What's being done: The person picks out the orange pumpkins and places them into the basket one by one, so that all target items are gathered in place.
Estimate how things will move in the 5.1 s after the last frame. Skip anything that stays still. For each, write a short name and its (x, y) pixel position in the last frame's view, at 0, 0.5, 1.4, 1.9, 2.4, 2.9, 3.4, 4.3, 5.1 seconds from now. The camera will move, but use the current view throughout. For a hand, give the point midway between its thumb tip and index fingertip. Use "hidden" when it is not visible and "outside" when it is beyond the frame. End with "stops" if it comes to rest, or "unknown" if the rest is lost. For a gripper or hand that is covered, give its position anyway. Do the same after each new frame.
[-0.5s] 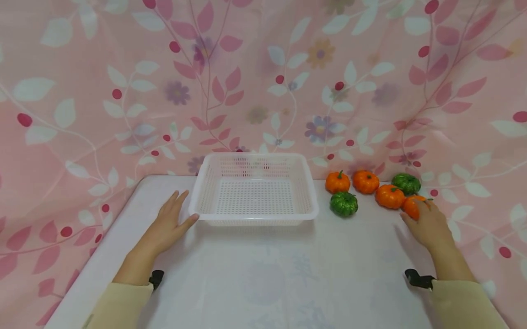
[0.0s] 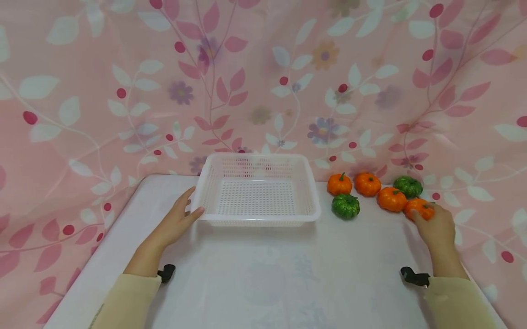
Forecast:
small orange pumpkin: (419, 209) (419, 209) (420, 211) (420, 211) (422, 212) (427, 207) (422, 201) (388, 185) (326, 182)
right hand: (421, 207) (430, 209) (431, 209) (429, 209) (431, 209) (436, 205) (429, 200) (394, 182) (329, 180)

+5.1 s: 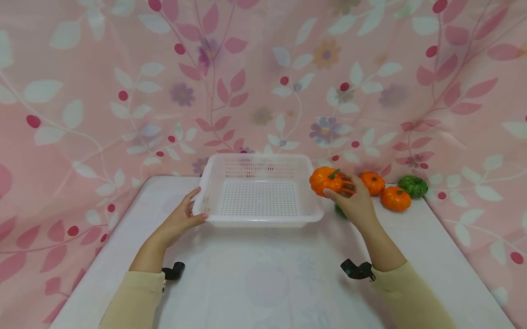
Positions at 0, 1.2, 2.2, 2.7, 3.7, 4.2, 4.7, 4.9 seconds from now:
small orange pumpkin: (328, 182) (262, 178) (235, 187) (230, 198) (229, 203) stops
right hand: (331, 180) (263, 176) (232, 186) (227, 197) (229, 200) (233, 194) (245, 187) (250, 187)

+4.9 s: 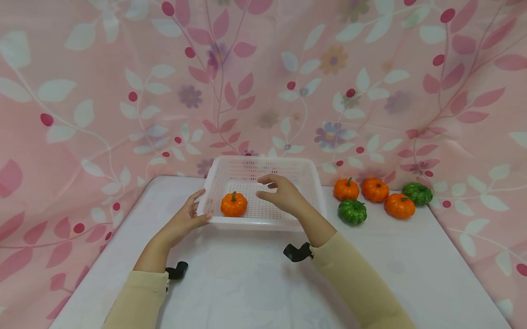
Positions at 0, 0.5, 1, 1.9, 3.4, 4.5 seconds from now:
right hand: (255, 189) (270, 189) (301, 185) (355, 186) (407, 201) (410, 204)

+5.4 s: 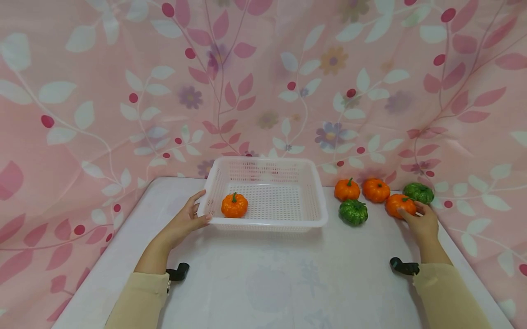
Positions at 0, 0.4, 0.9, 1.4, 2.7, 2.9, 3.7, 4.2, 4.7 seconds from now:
small orange pumpkin: (400, 207) (402, 207) (403, 205) (401, 203) (382, 195) (378, 194) (352, 193) (331, 187) (311, 183)
right hand: (410, 205) (411, 205) (411, 204) (409, 201) (390, 192) (386, 192) (363, 191) (339, 185) (318, 181)

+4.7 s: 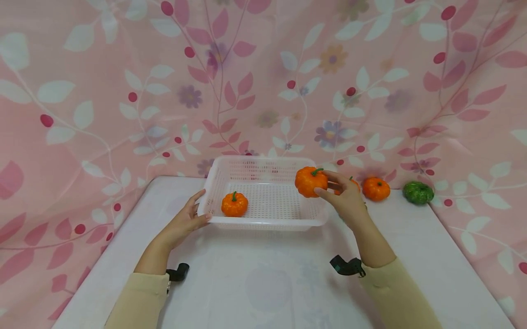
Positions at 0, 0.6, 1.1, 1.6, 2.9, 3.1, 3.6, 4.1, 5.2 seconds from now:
small orange pumpkin: (311, 182) (288, 175) (270, 175) (260, 180) (255, 185) stops
right hand: (318, 179) (292, 170) (271, 171) (260, 175) (255, 181) (255, 182) (256, 184) (257, 182) (264, 175)

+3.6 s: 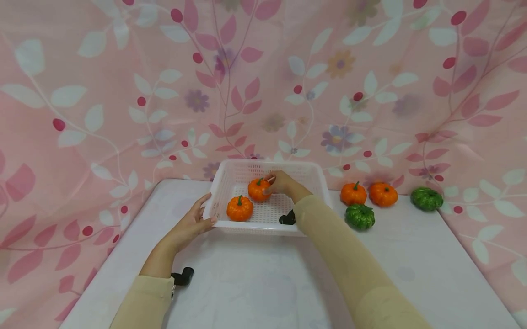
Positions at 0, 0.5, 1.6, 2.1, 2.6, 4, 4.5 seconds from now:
right hand: (261, 187) (263, 185) (269, 178) (276, 181) (283, 183) (324, 193) (343, 195)

